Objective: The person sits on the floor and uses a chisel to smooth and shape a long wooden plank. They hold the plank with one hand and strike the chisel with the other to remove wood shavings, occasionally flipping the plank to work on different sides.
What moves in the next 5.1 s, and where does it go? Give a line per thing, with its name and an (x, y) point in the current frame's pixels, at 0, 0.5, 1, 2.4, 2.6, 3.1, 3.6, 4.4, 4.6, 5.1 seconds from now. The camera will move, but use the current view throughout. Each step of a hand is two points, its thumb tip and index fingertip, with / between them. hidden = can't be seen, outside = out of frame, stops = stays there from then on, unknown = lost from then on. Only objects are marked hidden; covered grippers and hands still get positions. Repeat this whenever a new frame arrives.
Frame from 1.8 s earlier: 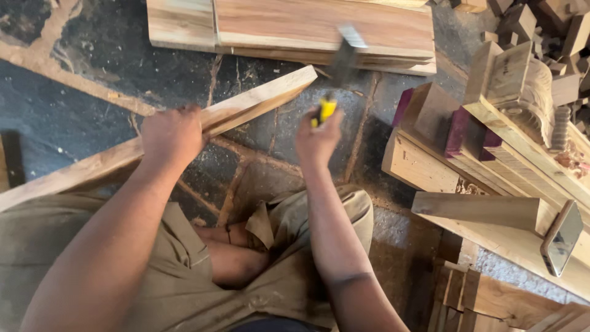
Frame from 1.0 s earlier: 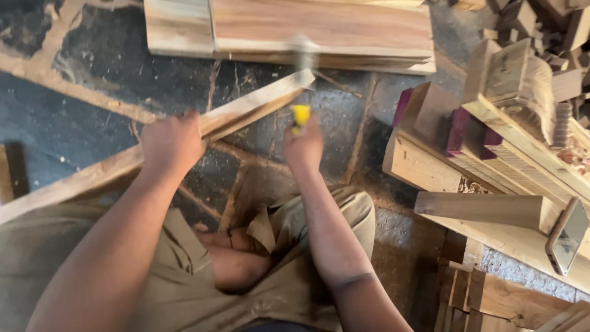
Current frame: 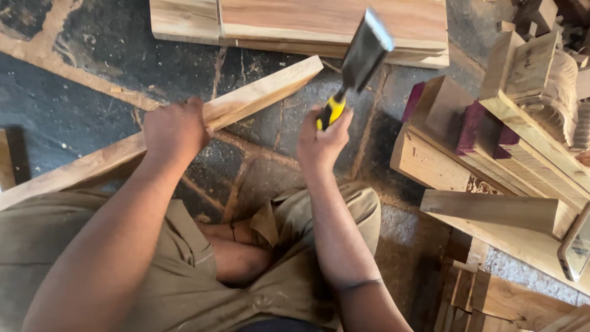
long wooden plank: (212, 114) (210, 115) (210, 114) (210, 113) (210, 113) (206, 112) (210, 113) (212, 112) (210, 112) (225, 123)
wide chisel with yellow and black handle: (345, 89) (296, 88) (309, 84) (287, 91) (329, 95) (289, 88) (326, 93) (306, 95) (285, 87) (333, 104)
left hand: (206, 129)/(192, 115) (202, 129)/(191, 115) (200, 124)/(191, 111) (203, 127)/(191, 113) (199, 123)/(194, 112) (201, 127)/(189, 115) (205, 128)/(194, 114) (198, 122)/(194, 110) (203, 127)/(191, 112) (229, 138)/(212, 119)
right hand: (316, 110)/(327, 109) (291, 119)/(305, 105) (299, 119)/(310, 111) (287, 128)/(296, 118) (303, 117)/(311, 119) (287, 126)/(295, 117) (299, 119)/(309, 120) (290, 119)/(299, 117) (282, 129)/(289, 124) (312, 127)/(317, 123)

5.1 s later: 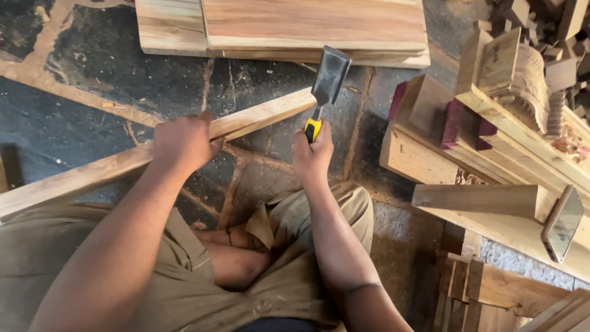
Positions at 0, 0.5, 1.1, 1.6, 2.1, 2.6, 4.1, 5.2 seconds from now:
wide chisel with yellow and black handle: (321, 105) (326, 111) (291, 111) (285, 103) (314, 108) (308, 113) (291, 109) (298, 118)
left hand: (222, 143)/(205, 126) (215, 143)/(199, 128) (211, 145)/(197, 132) (209, 144)/(197, 129) (208, 141)/(197, 130) (212, 144)/(196, 127) (212, 141)/(196, 125) (211, 139)/(193, 124)
right hand: (302, 128)/(306, 124) (300, 135)/(303, 135) (279, 134)/(288, 128) (281, 134)/(286, 126) (290, 135)/(297, 135) (285, 129)/(292, 128) (275, 130)/(283, 126) (273, 138)/(281, 135)

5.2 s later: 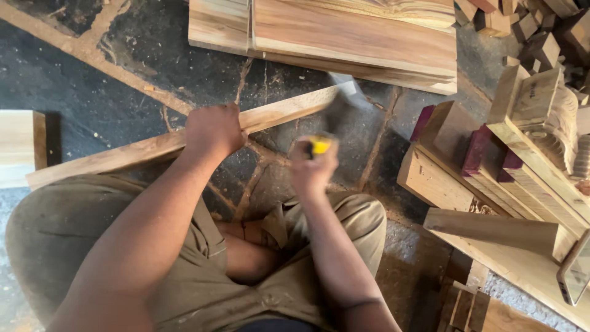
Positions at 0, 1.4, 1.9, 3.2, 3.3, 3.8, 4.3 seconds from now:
long wooden plank: (247, 121) (245, 118) (245, 116) (243, 116) (244, 115) (210, 126) (245, 121)
wide chisel with yellow and black handle: (330, 124) (312, 115) (324, 119) (303, 100) (339, 99) (352, 111) (364, 139)
left hand: (244, 133)/(229, 116) (236, 126)/(228, 112) (238, 127)/(225, 113) (230, 124)/(225, 113) (239, 127)/(225, 112) (196, 138)/(197, 126) (236, 134)/(232, 123)
right hand: (303, 140)/(311, 138) (292, 142)/(300, 142) (301, 135)/(308, 134) (299, 136)/(309, 129) (317, 127)/(327, 128) (327, 136)/(335, 137) (317, 141)/(326, 141)

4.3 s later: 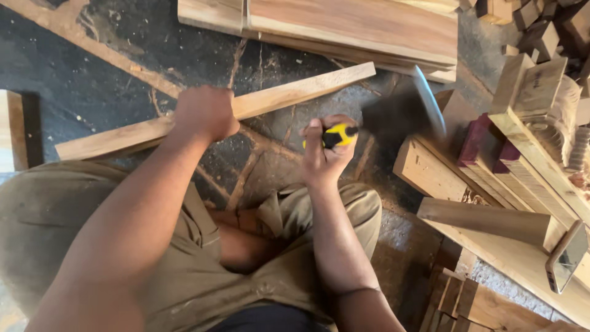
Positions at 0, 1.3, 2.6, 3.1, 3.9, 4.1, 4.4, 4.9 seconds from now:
wide chisel with yellow and black handle: (364, 127) (351, 107) (306, 95) (306, 84) (311, 86) (346, 98) (344, 87) (341, 88)
left hand: (230, 121)/(226, 108) (226, 120)/(224, 103) (222, 118)/(216, 105) (223, 115)/(218, 98) stops
right hand: (315, 129)/(324, 129) (318, 117)/(326, 121) (298, 128)/(310, 119) (301, 123)/(312, 113) (304, 125)/(314, 114) (319, 114)/(327, 114) (318, 114)/(328, 118) (317, 106)/(325, 106)

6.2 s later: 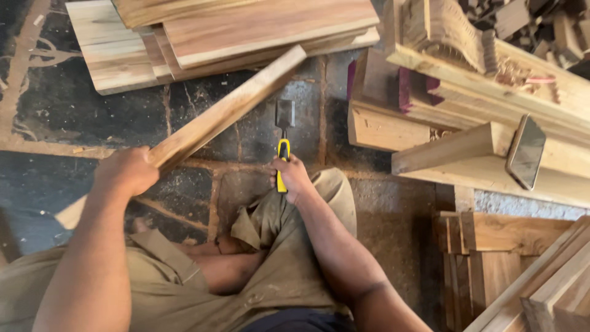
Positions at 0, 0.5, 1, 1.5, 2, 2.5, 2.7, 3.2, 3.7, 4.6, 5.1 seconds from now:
wide chisel with yellow and black handle: (284, 140) (274, 121) (267, 109) (289, 107) (255, 108) (233, 112) (279, 92) (259, 104) (236, 114) (252, 97) (280, 88)
left hand: (146, 168)/(148, 158) (162, 171)/(160, 160) (170, 161)/(163, 151) (171, 161)/(166, 154) (175, 161)/(166, 153) (175, 162)/(169, 152) (178, 160)/(167, 153) (175, 162)/(169, 153) (177, 161)/(169, 151) (180, 160)/(171, 150) (182, 161)/(171, 150)
right hand: (272, 162)/(276, 159) (250, 141)/(255, 135) (243, 135)/(245, 128) (252, 128)/(259, 120) (240, 131)/(247, 125) (236, 138)/(241, 127) (255, 117)/(262, 116) (243, 124)/(250, 119) (240, 139)/(245, 125) (250, 125)/(255, 117) (261, 113)/(270, 111)

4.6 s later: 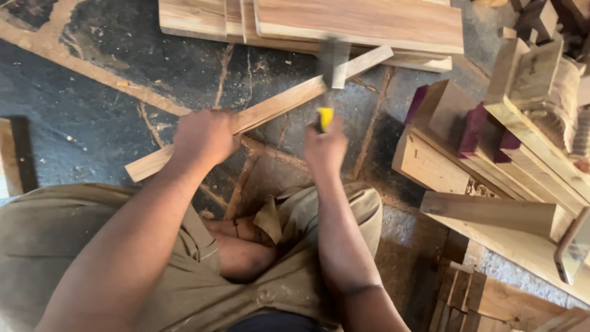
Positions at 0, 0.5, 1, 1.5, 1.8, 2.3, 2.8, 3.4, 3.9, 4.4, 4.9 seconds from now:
wide chisel with yellow and black handle: (328, 94) (363, 95) (337, 105) (317, 95) (326, 103) (330, 92) (370, 92) (322, 100) (345, 96) (330, 116) (348, 116)
right hand: (315, 122)/(323, 116) (333, 115)/(341, 115) (320, 124)/(329, 121) (310, 127)/(320, 120) (314, 136)/(340, 116) (318, 124)/(330, 114) (339, 119)/(350, 115) (314, 133)/(324, 125) (328, 129)/(339, 122) (302, 136)/(311, 134) (314, 125)/(322, 124)

